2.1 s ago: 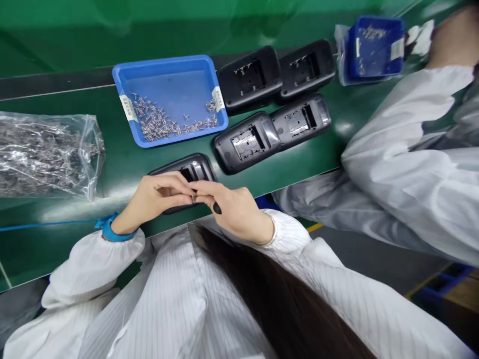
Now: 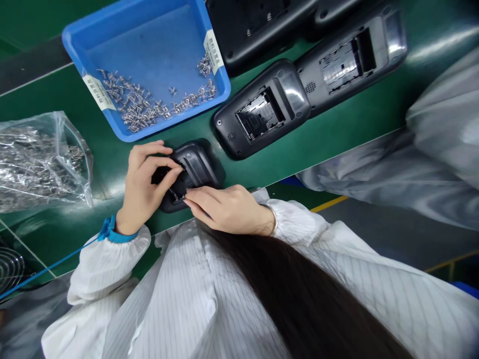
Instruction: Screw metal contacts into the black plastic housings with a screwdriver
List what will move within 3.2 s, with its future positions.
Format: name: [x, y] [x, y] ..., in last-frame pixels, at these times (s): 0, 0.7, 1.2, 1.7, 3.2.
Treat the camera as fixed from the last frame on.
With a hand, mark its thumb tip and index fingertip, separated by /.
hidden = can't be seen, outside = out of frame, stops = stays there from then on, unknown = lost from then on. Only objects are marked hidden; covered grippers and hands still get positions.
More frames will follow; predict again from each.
small metal contact: [183, 197] [183, 197] [183, 198] [192, 192] hidden
left hand: [177, 168]/[175, 167] [175, 167]/[175, 162] [180, 167]/[181, 137] [191, 168]/[192, 134] [187, 168]/[184, 130]

